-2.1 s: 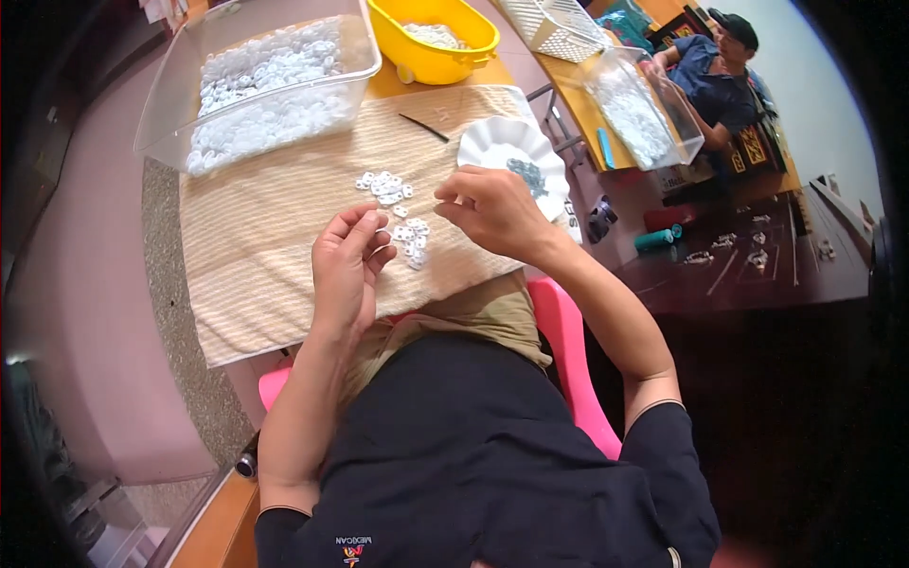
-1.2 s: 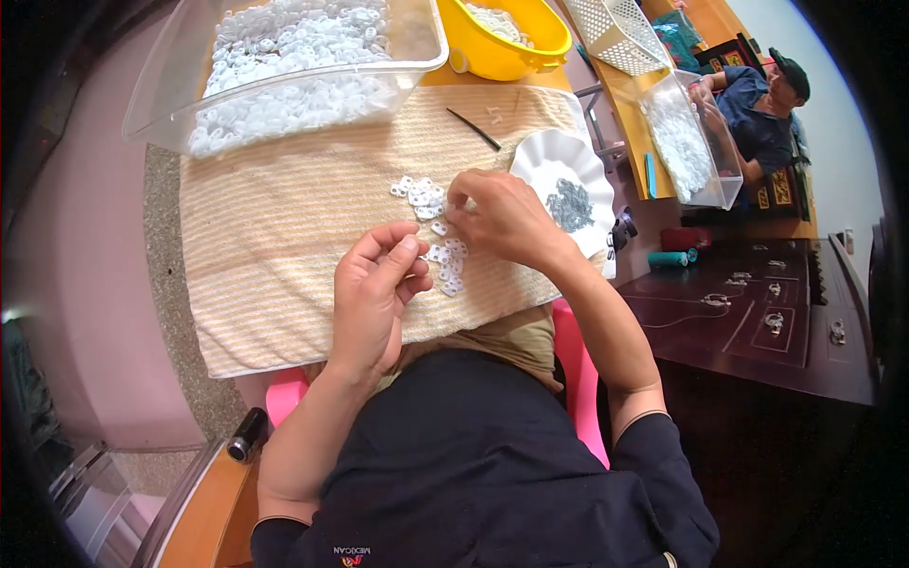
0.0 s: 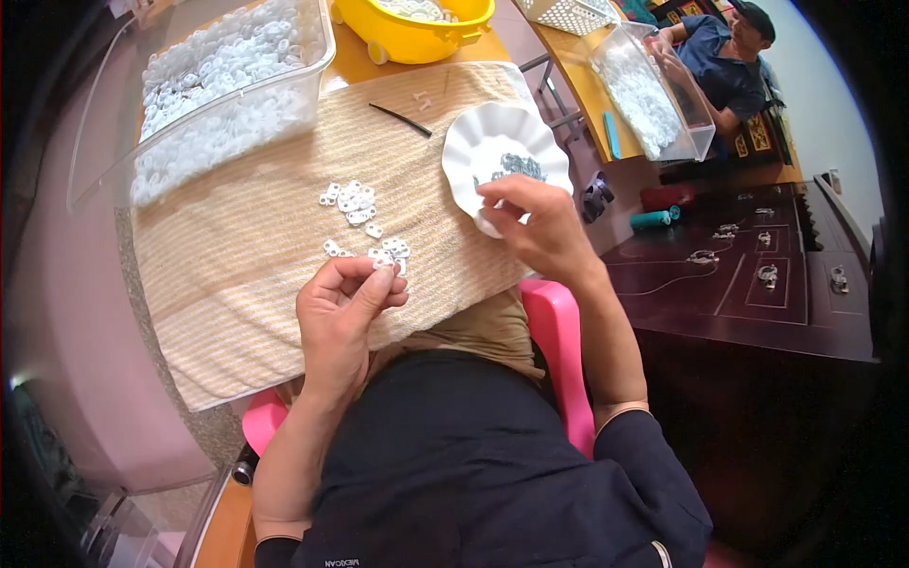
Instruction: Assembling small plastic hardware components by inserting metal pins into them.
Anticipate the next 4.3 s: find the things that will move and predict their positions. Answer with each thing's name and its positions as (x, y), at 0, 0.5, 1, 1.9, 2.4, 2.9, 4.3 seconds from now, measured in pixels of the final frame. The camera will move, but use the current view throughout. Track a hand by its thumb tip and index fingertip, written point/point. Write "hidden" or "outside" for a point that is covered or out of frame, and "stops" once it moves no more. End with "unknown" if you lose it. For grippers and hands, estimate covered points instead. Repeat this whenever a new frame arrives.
small white plastic two-hole insert: (382, 264) (402, 274) (406, 275) (410, 278) stops
left hand: (383, 270)/(382, 265) (403, 283)/(400, 262) (406, 283)/(402, 265) (408, 286)/(406, 267) (410, 286)/(406, 267) stops
right hand: (492, 213)/(484, 191) (512, 180)/(506, 162) (512, 172)/(505, 164) (507, 167)/(498, 159) (512, 168)/(502, 167) (505, 160)/(498, 155) (499, 169)/(495, 169)

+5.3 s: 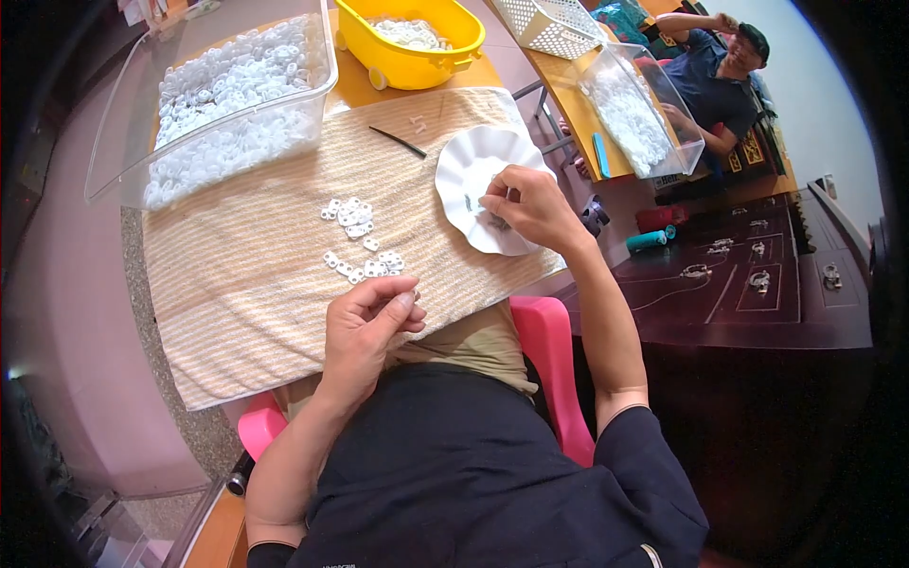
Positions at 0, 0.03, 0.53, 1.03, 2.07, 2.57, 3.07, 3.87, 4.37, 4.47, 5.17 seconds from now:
left hand: (408, 296)/(414, 283) (408, 296)/(415, 283) (415, 294)/(425, 286) (417, 297)/(431, 302) (411, 296)/(416, 299) stops
right hand: (490, 203)/(497, 198) (490, 203)/(496, 199) (477, 235)/(480, 234) (435, 303)/(438, 298) (424, 292)/(423, 294) (423, 293)/(421, 293) (424, 294)/(421, 294) (426, 294)/(422, 298) (426, 297)/(423, 292) (426, 298)/(423, 292) (441, 284)/(436, 280)

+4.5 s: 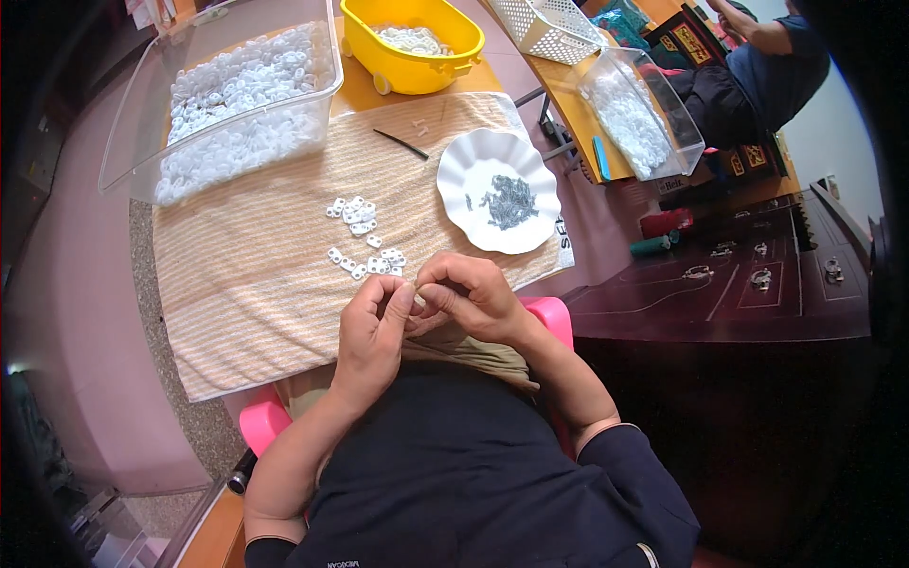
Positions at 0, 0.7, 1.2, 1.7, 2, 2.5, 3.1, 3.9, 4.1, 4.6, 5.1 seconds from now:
small white plastic two-hole insert: (419, 300) hidden hidden (419, 292) (413, 288) stops
tiny metal pin: (416, 285) (433, 275) (421, 284) (426, 274) (429, 269) (435, 260) (422, 278) stops
left hand: (409, 287)/(414, 295) (411, 285)/(415, 293) (416, 291)/(422, 293) (417, 295)/(419, 280) (413, 293)/(415, 278) (407, 288)/(410, 270) (406, 288)/(409, 274) stops
right hand: (426, 293)/(424, 287) (441, 279)/(436, 275) (429, 284)/(430, 276) (488, 203)/(490, 198) (495, 198)/(497, 189) (444, 263)/(442, 259) (432, 279)/(427, 277) (426, 282)/(424, 283) (425, 283)/(423, 286) (426, 282)/(422, 287) (427, 279)/(422, 276)

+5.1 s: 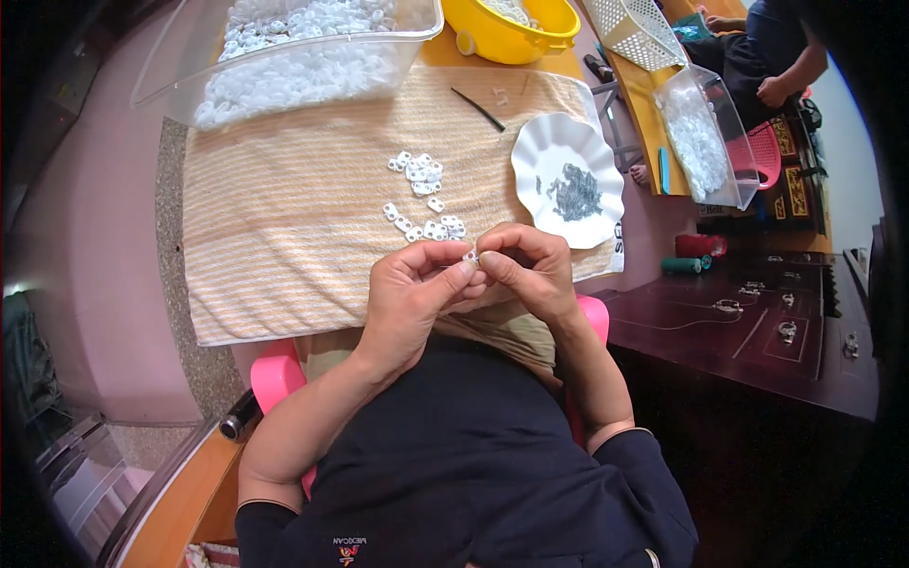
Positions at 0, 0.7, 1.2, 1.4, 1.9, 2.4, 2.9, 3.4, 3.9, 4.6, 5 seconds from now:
small white plastic two-hole insert: (470, 257) (432, 225) (400, 206) (399, 203) (372, 193) (357, 187) (373, 193) (393, 206) (391, 193) (386, 187) (378, 184)
left hand: (467, 262)/(473, 251) (426, 231)/(431, 216) (392, 212)/(394, 195) (392, 209)/(391, 192) (366, 199)/(369, 182) (351, 193)/(348, 180) (365, 199)/(365, 187) (388, 210)/(387, 198) (387, 195)/(393, 187) (382, 190)/(390, 186) (377, 187)/(383, 184)
right hand: (486, 256)/(480, 252) (494, 226)/(491, 221) (474, 250)/(467, 238) (472, 264)/(458, 249) (461, 264)/(455, 250) (461, 245)/(458, 234) (462, 214)/(461, 206) (476, 49)/(479, 40) (331, 43)/(330, 8) (278, 84)/(283, 69) (269, 71)/(288, 53)

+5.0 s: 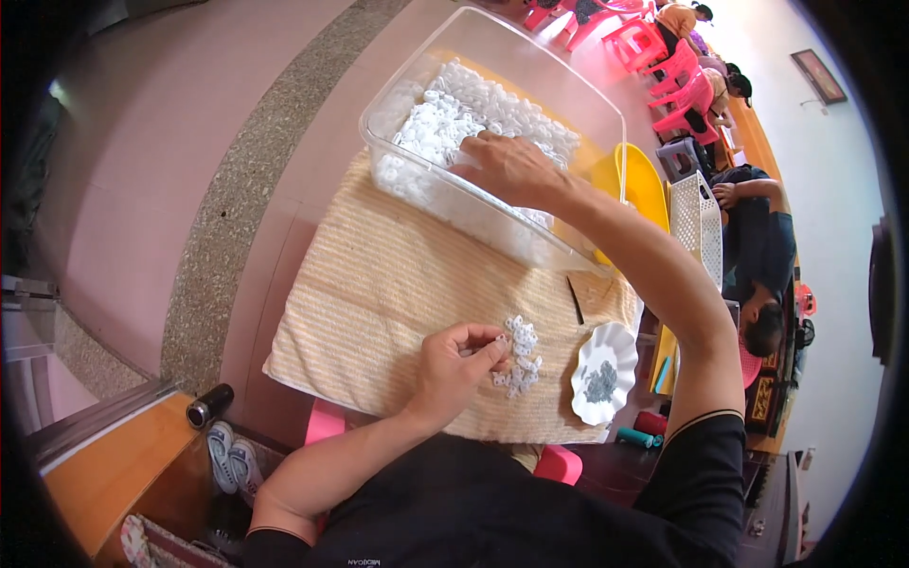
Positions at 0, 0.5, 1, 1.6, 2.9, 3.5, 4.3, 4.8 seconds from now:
small white plastic two-hole insert: (503, 338) (498, 332) (469, 305) (457, 290) (482, 314) (490, 325) (494, 332) (493, 334)
handful of white plastic shells: (474, 159) (506, 171) (615, 260) hidden (513, 328) stops
left hand: (504, 342)/(504, 338) (498, 336)/(499, 329) (469, 308)/(469, 300) (456, 293)/(450, 284) (480, 317)/(477, 305) (488, 329)/(484, 316) (491, 336)/(490, 324) (491, 340)/(490, 325)
right hand: (455, 170)/(471, 158) (479, 167)/(499, 167) (565, 251)/(581, 245) (482, 324)/(495, 317) (554, 337)/(550, 329) (520, 362)/(528, 349) (534, 356)/(536, 347) (513, 372)/(512, 354)

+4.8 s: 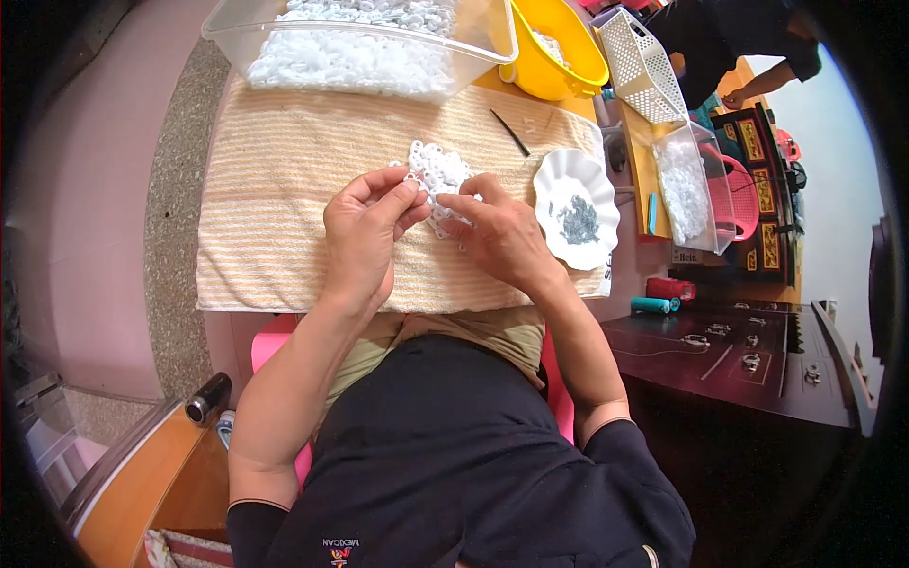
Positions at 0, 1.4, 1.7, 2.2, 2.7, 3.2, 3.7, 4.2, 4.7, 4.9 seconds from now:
small white plastic two-hole insert: (412, 179) (428, 199) (430, 203) (437, 208) (438, 209) (442, 215) (444, 218) (440, 216) (447, 216) (447, 218)
white plastic oval shell: hidden (454, 213) (458, 212) (459, 213) (472, 207) (468, 208) (464, 211) stops
left hand: (410, 184)/(406, 172) (422, 202)/(418, 191) (427, 205)/(424, 196) (430, 211)/(428, 201) (431, 213)/(428, 201) (435, 218)/(438, 208) (436, 215)/(437, 210) (437, 219)/(436, 204) (443, 219)/(444, 207) (443, 221)/(444, 210)

